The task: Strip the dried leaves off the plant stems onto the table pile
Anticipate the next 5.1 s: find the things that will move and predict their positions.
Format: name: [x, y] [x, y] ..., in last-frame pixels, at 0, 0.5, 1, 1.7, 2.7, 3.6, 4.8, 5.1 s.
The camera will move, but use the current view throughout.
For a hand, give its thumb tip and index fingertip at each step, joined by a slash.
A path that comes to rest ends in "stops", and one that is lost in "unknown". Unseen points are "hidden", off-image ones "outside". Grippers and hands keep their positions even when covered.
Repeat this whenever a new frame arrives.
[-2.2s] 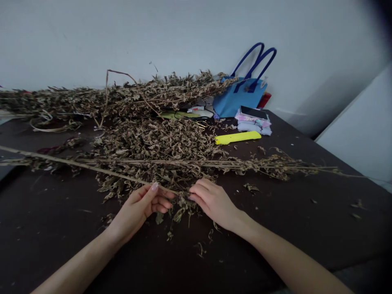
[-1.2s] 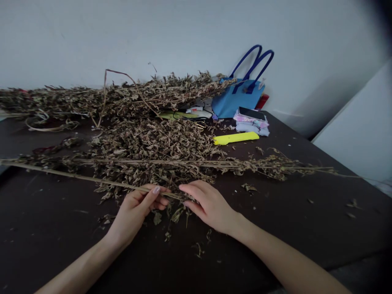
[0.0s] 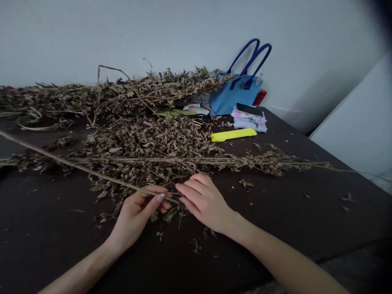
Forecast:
long dried plant stem: [98, 175] [96, 178] [93, 176] [91, 172] [87, 169] [86, 175] stops
left hand: [163, 197]/[165, 191] [164, 198]/[166, 195] [165, 198]/[168, 197] [166, 199]/[169, 198] [154, 188]/[157, 187] [152, 186]/[155, 182] [158, 193]/[163, 188] [158, 192]/[161, 188]
right hand: [183, 199]/[175, 189] [182, 198]/[174, 192] [184, 196]/[174, 198] [185, 194]/[172, 192] [193, 188]/[184, 175] [200, 176]/[193, 167] [195, 181]/[191, 187] [195, 183]/[192, 189]

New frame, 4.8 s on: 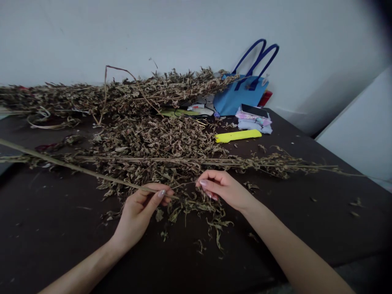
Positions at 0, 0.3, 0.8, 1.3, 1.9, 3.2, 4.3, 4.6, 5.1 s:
long dried plant stem: [98, 175] [98, 174] [95, 169] [99, 169] [99, 168] [99, 169] [97, 187] [97, 185] [97, 188]
left hand: [165, 192]/[169, 188] [164, 191]/[167, 188] [164, 191]/[168, 188] [170, 196]/[174, 195] [169, 196]/[173, 193] [162, 188]/[165, 185] [162, 186]/[167, 189] [162, 187]/[166, 190] [164, 188]/[169, 192]
right hand: [201, 182]/[197, 187] [201, 183]/[198, 190] [201, 182]/[203, 192] [202, 178]/[202, 191] [204, 177]/[196, 170] [202, 186]/[203, 192] [195, 192]/[190, 190] [196, 191]/[191, 190] [193, 192]/[187, 195]

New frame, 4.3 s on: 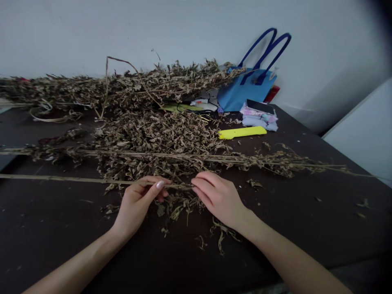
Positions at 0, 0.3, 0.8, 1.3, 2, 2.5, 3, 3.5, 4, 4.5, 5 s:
long dried plant stem: [98, 180] [98, 179] [98, 182] [100, 186] [99, 191] [101, 196] [100, 198] [101, 204] [101, 203] [101, 201] [104, 197]
left hand: [164, 182]/[169, 185] [164, 182]/[168, 186] [166, 184]/[171, 188] [168, 184]/[173, 190] [167, 187]/[173, 193] [168, 189]/[174, 194] [169, 190]/[174, 193] [171, 191]/[175, 189] [169, 191]/[174, 192] [170, 192]/[175, 194] [171, 191]/[175, 195]
right hand: [197, 189]/[192, 186] [199, 188]/[193, 186] [195, 189]/[189, 191] [194, 187]/[190, 192] [191, 193]/[189, 198] [188, 194]/[186, 197] [190, 194]/[186, 198] [190, 195]/[186, 200] [188, 195]/[185, 199] [188, 194]/[189, 203] [188, 195]/[190, 203]

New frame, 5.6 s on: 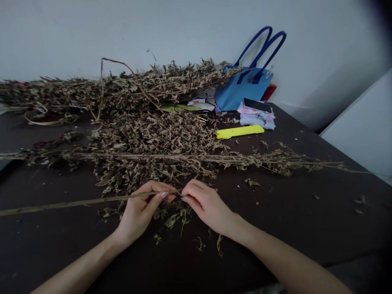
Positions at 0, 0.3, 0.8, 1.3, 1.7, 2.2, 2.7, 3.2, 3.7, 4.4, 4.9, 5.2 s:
long dried plant stem: [98, 200] [95, 204] [95, 201] [93, 200] [91, 202] [90, 196] [91, 193] [91, 187] [90, 190] [89, 184] [90, 181] [88, 179]
left hand: [166, 193]/[170, 196] [165, 191]/[169, 193] [166, 192]/[171, 196] [166, 192]/[172, 195] [167, 192]/[172, 195] [166, 191]/[172, 197] [159, 184]/[163, 185] [154, 181]/[158, 184] [159, 185]/[162, 191] [153, 179]/[155, 183] [153, 180]/[153, 183] [152, 179]/[152, 180]
right hand: [185, 198]/[184, 202] [186, 199]/[182, 196] [185, 197]/[187, 204] [185, 197]/[190, 205] [185, 197]/[191, 205] [185, 198]/[186, 203] [195, 186]/[193, 187] [198, 183]/[196, 177] [197, 183]/[193, 176] [212, 172]/[212, 175] [207, 175]/[199, 167] [205, 177]/[201, 180]

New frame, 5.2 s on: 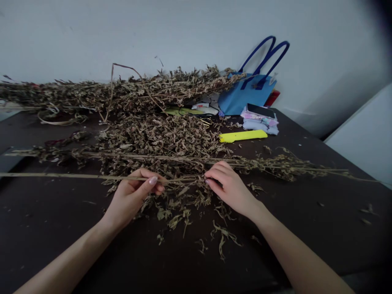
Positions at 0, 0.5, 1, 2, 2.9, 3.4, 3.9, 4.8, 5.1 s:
long dried plant stem: [98, 176] [98, 179] [98, 181] [95, 177] [92, 176] [92, 183] [92, 183] [97, 194] [98, 198]
left hand: [157, 179]/[157, 180] [165, 186]/[163, 184] [160, 180]/[158, 181] [161, 183]/[160, 183] [164, 185]/[163, 186] [166, 188]/[165, 188] [166, 186]/[164, 186] [173, 195]/[174, 193] [175, 199]/[176, 196]
right hand: [209, 179]/[204, 182] [204, 184]/[200, 187] [210, 177]/[205, 178] [215, 176]/[209, 179] [207, 187]/[197, 185] [196, 195]/[193, 192] [199, 192]/[197, 190] [187, 206]/[179, 198] [183, 204]/[182, 201]

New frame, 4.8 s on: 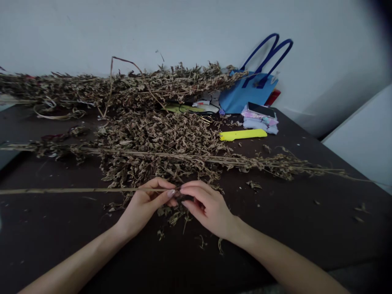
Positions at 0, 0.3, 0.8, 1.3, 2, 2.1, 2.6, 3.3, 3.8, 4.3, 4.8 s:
long dried plant stem: [98, 190] [99, 194] [99, 183] [99, 185] [103, 184] [103, 186] [101, 186] [98, 181] [101, 175] [101, 175] [108, 172]
left hand: [174, 192]/[175, 190] [176, 196]/[177, 192] [168, 184]/[168, 183] [164, 180]/[164, 180] [168, 184]/[168, 187] [169, 187]/[171, 190] [168, 185]/[169, 186] [166, 183]/[164, 181] [164, 180]/[161, 184] [165, 188]/[166, 187] [164, 180]/[166, 171]
right hand: [188, 203]/[180, 194] [184, 201]/[183, 198] [194, 194]/[192, 198] [198, 192]/[199, 197] [201, 196]/[197, 204] [202, 196]/[197, 207] [195, 196]/[189, 201] [203, 182]/[198, 174] [207, 179]/[200, 175] [203, 183]/[193, 182] [198, 189]/[193, 183]

